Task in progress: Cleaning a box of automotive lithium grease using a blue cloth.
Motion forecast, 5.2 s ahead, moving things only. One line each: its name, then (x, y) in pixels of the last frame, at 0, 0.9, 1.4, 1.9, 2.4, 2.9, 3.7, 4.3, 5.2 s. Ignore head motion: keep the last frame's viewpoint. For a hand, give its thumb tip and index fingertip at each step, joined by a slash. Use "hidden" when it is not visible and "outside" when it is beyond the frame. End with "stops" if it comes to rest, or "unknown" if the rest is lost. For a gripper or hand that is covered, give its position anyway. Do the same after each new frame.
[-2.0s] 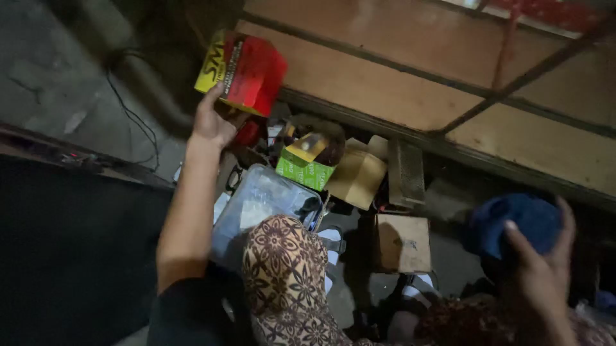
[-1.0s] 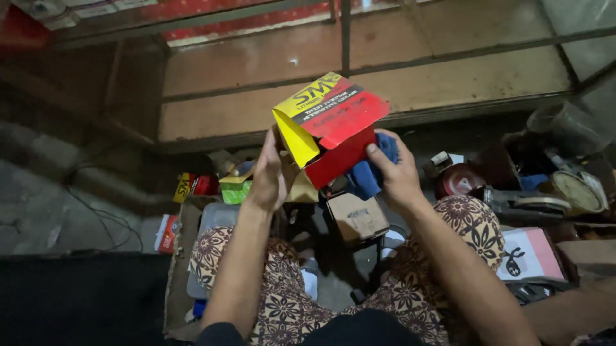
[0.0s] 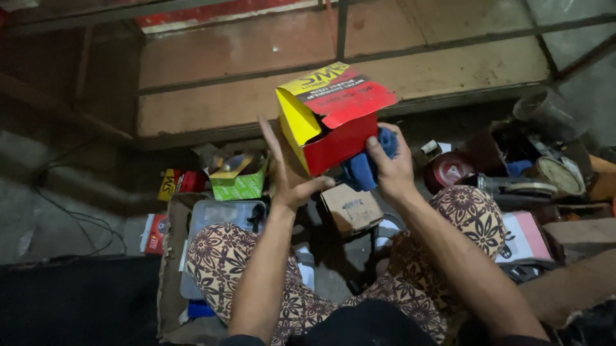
red and yellow grease box: (333, 117) (298, 125) (307, 135) (304, 144) (305, 146) (304, 152) (310, 155) (307, 149) (323, 154)
blue cloth: (371, 160) (400, 114) (365, 151) (372, 152) (364, 158) (352, 177) (360, 178) (373, 190) (348, 139)
left hand: (331, 183)/(260, 120) (267, 163)/(277, 124) (271, 164)/(271, 122) (271, 168)/(259, 119) (271, 168)/(259, 115) (267, 166)/(259, 115) (274, 165)/(274, 114) (258, 155)/(284, 125) (292, 157)/(325, 137)
right hand: (372, 139)/(372, 130) (385, 114)/(388, 88) (334, 182)/(354, 129) (351, 171)/(356, 133) (355, 183)/(344, 149) (353, 207)/(326, 174) (364, 202)/(325, 156) (370, 209)/(330, 171) (340, 161)/(337, 123)

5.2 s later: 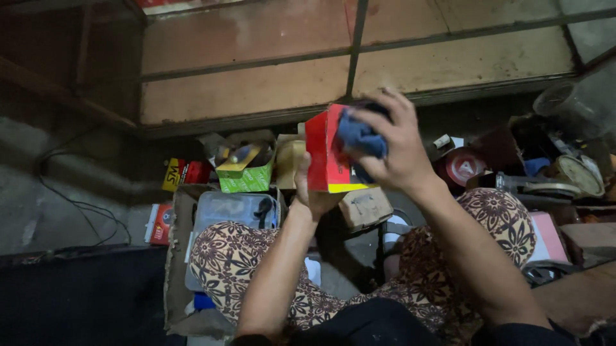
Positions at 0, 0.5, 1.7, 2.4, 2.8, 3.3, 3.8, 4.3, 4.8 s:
red and yellow grease box: (334, 151) (337, 145) (336, 162) (339, 150) (333, 147) (337, 164) (329, 168) (315, 153) (315, 151)
blue cloth: (361, 136) (349, 155) (344, 150) (388, 118) (333, 183) (378, 120) (399, 109) (351, 167) (370, 143)
left hand: (302, 153)/(336, 134) (299, 154)/(339, 133) (310, 157)/(341, 143) (300, 153)/(335, 135) (289, 153)/(323, 131) (296, 163)/(320, 140) (283, 169)/(303, 140) (272, 160)/(308, 132) (265, 157)/(294, 132)
right hand: (352, 159)/(351, 120) (351, 180)/(337, 149) (355, 159)/(349, 131) (384, 124)/(390, 94) (341, 197)/(327, 169) (368, 147)/(365, 118) (397, 119)/(400, 88) (351, 184)/(347, 158) (371, 164)/(364, 131)

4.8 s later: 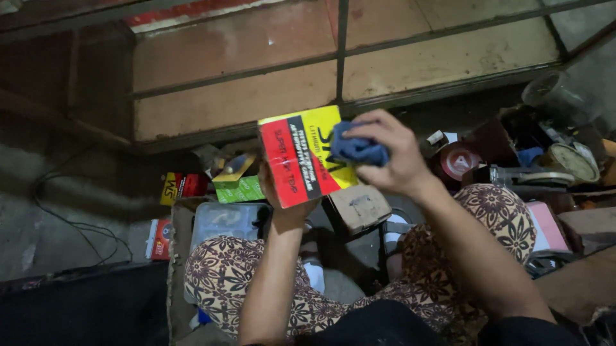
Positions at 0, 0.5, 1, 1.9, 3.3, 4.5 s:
red and yellow grease box: (306, 156) (281, 160) (271, 159) (308, 166) (327, 178) (316, 173)
blue cloth: (357, 145) (361, 157) (352, 166) (343, 134) (351, 141) (361, 123)
left hand: (257, 165)/(284, 138) (233, 171)/(255, 138) (244, 178)/(261, 145) (273, 172)/(287, 140) (298, 174)/(319, 155) (278, 179)/(293, 148)
right hand: (360, 166)/(350, 134) (362, 176)/(354, 147) (357, 186)/(344, 167) (344, 158)/(336, 125) (343, 154)/(344, 131) (354, 133)/(356, 114)

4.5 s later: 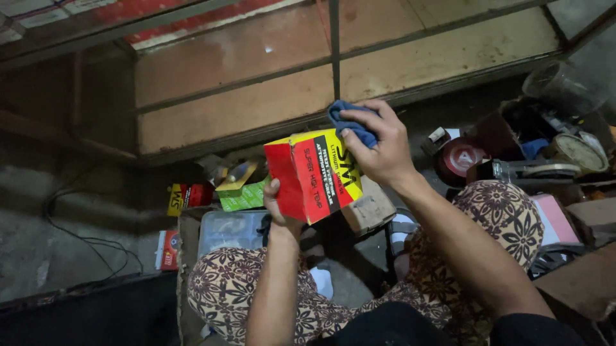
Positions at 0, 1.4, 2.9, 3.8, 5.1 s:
red and yellow grease box: (314, 175) (277, 155) (297, 170) (304, 165) (291, 155)
blue cloth: (353, 123) (324, 167) (339, 156) (344, 143) (353, 140)
left hand: (276, 183)/(290, 151) (265, 179)/(274, 151) (276, 181)/(274, 147) (280, 177)/(285, 145) (249, 191)/(270, 144)
right hand: (347, 133)/(347, 114) (303, 201)/(318, 158) (329, 182)/(330, 152) (333, 159)/(334, 141) (341, 149)/(343, 133)

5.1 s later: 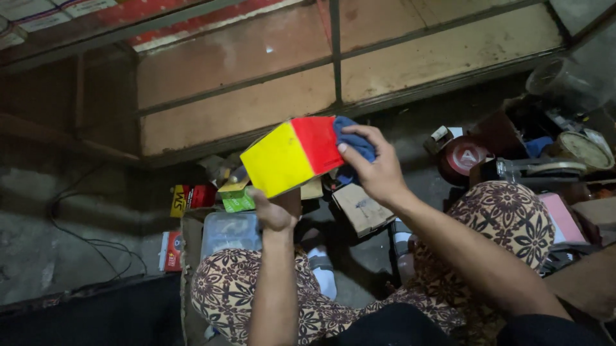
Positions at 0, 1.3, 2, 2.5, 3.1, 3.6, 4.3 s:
red and yellow grease box: (293, 156) (302, 158) (304, 151) (304, 159) (311, 152) (307, 156) (315, 161)
blue cloth: (354, 140) (335, 147) (321, 174) (334, 157) (314, 183) (322, 163) (359, 127)
left hand: (251, 192)/(272, 145) (314, 174)/(275, 158) (314, 174)/(278, 157) (323, 181)/(288, 158) (314, 177)/(289, 155) (322, 176)/(287, 154) (325, 183)/(288, 158)
right hand: (343, 149)/(345, 133) (324, 178)/(319, 167) (312, 202)/(307, 169) (331, 169)/(327, 153) (312, 202)/(304, 185) (320, 189)/(317, 179) (354, 132)/(356, 120)

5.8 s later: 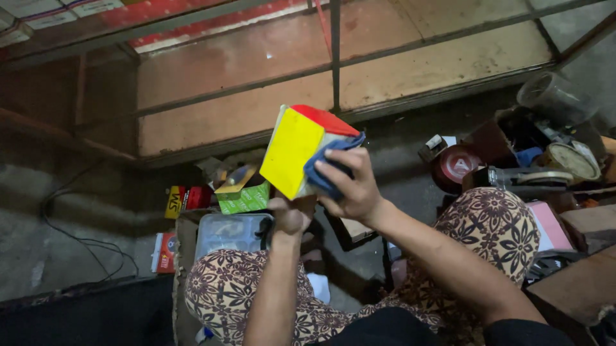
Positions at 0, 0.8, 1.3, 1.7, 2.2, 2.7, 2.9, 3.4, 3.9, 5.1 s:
red and yellow grease box: (306, 151) (308, 160) (299, 161) (302, 163) (300, 160) (307, 159) (315, 161) (318, 155) (309, 157) (313, 160)
blue cloth: (330, 163) (329, 148) (348, 138) (340, 153) (348, 144) (351, 134) (345, 141) (324, 162) (319, 175) (366, 134)
left hand: (269, 201)/(293, 153) (280, 183)/(298, 155) (266, 186)/(287, 151) (270, 189)/(293, 152) (269, 187)/(287, 153) (275, 187)/(294, 154) (291, 184)/(309, 158) (282, 179)/(307, 156) (274, 181)/(298, 158) (277, 184)/(300, 152)
right hand: (317, 190)/(319, 165) (315, 173)/(313, 155) (332, 158)/(332, 141) (333, 160)/(333, 146) (335, 159)/(336, 143) (339, 152)/(339, 136) (334, 153)/(339, 139) (317, 182)/(314, 169) (308, 199)/(307, 188) (357, 139)/(363, 127)

